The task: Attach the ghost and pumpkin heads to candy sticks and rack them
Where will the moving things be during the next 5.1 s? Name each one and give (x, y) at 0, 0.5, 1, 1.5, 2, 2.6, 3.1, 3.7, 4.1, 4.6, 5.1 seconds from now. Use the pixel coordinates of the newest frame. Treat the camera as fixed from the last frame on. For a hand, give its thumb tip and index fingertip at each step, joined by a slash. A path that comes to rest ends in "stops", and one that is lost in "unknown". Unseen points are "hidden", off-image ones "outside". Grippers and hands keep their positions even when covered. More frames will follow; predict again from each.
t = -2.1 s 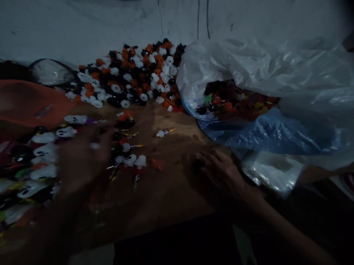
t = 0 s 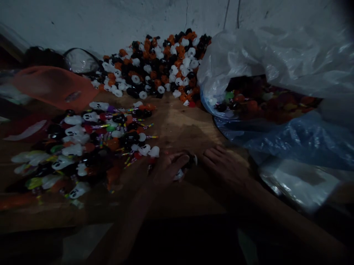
white ghost head: (179, 174) (171, 156) (163, 140) (173, 135) (165, 145) (167, 147) (171, 150) (175, 151) (181, 152) (193, 157) (193, 160)
black-tipped candy stick: hidden hidden hidden (210, 100) (200, 122) (188, 147) (185, 156) (186, 157) (191, 160) (197, 163) (198, 168)
right hand: (208, 167)/(196, 160) (206, 146)/(199, 138) (229, 108)/(225, 104) (209, 104)/(209, 100) unknown

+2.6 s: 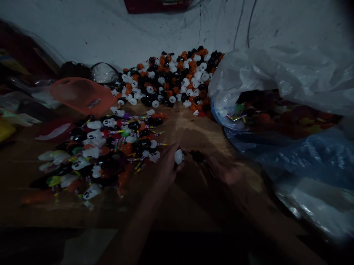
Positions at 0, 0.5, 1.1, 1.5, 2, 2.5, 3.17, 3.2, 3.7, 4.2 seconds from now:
white ghost head: (179, 156) (182, 159) (186, 161) (192, 162) (204, 168) (205, 171) (199, 169) (201, 170) (206, 172) (202, 166)
black-tipped candy stick: (199, 158) (195, 166) (197, 167) (201, 170) (207, 174) (209, 180) (206, 175) (206, 175) (211, 177) hidden
left hand: (182, 144)/(184, 152) (184, 146)/(187, 154) (189, 148)/(191, 155) (195, 149)/(197, 159) (204, 158)/(206, 168) (204, 158)/(208, 167) (202, 156)/(204, 169) (201, 156)/(204, 168) (208, 159)/(211, 170) (207, 156)/(207, 167)
right hand: (208, 170)/(201, 157) (208, 179)/(197, 164) (208, 182)/(198, 165) unknown

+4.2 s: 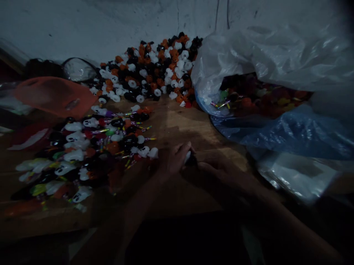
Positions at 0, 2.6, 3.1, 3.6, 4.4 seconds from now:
white ghost head: hidden (151, 99) hidden hidden (186, 150)
black-tipped candy stick: hidden hidden hidden (192, 141) (196, 150)
left hand: (192, 145)/(194, 156) (152, 87)/(150, 92) unknown

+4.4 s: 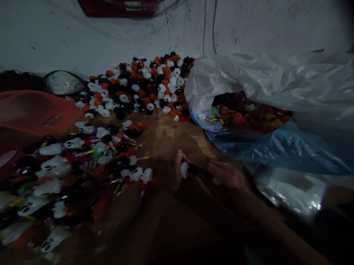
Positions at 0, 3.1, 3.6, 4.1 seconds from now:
black plastic head: hidden hidden (161, 133) (174, 156)
green-tipped candy stick: (215, 111) hidden (187, 143) (185, 161)
left hand: (178, 148)/(188, 164) (132, 112)/(127, 112) (160, 123)/(166, 124) (171, 150)/(176, 149)
right hand: (208, 173)/(197, 172) (196, 152)/(194, 147) (192, 151)/(189, 147) (187, 165)/(188, 165)

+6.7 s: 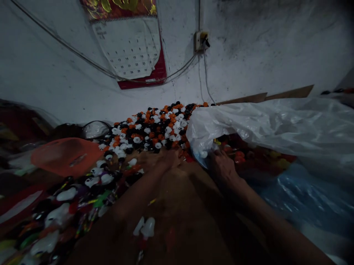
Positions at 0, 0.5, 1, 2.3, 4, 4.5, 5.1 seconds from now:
orange pumpkin head: hidden (171, 188) (185, 213) (204, 226) (206, 223) (210, 242) (208, 241)
white-tipped candy stick: hidden (184, 189) hidden (211, 221) (230, 243) (221, 237) (218, 242)
white ghost head: hidden (169, 204) hidden hidden (206, 242) (205, 264) (205, 261)
left hand: (184, 156)/(183, 152) (170, 179)/(176, 189) (176, 198)/(184, 207) (200, 208)/(203, 221) (198, 205)/(209, 216) (201, 221)/(215, 232) (202, 222)/(209, 232)
right hand: (215, 159)/(212, 159) (192, 201)/(188, 192) unknown

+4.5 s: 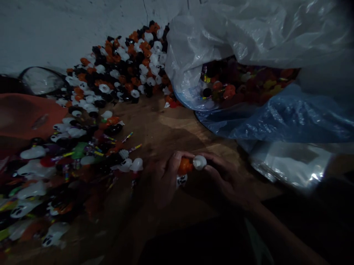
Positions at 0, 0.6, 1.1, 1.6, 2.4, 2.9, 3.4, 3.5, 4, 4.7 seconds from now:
orange pumpkin head: (185, 165) (185, 165) (192, 165) (192, 169) (190, 172) (117, 155) (29, 133) (29, 133) hidden hidden
white-tipped candy stick: (199, 162) (196, 165) (199, 164) (197, 168) (195, 176) (134, 158) (45, 130) hidden hidden hidden
white ghost head: (181, 180) (182, 178) (187, 176) (187, 176) hidden hidden (115, 139) (130, 143) (148, 147) (156, 151)
black-tipped candy stick: hidden hidden hidden hidden hidden hidden hidden hidden (164, 144) (166, 151)
left hand: (178, 152)/(192, 158) (180, 153)/(188, 159) (189, 158)/(193, 159) (188, 155)/(189, 162) (187, 161)/(189, 170) unknown
right hand: (205, 167)/(197, 156) (205, 173)/(195, 157) (206, 172)/(199, 162) (205, 177)/(200, 170) (198, 176)/(198, 189) (194, 141)/(188, 146) (209, 88)/(204, 86) (202, 89)/(198, 86) (166, 150)/(166, 147) (182, 158)/(168, 150)

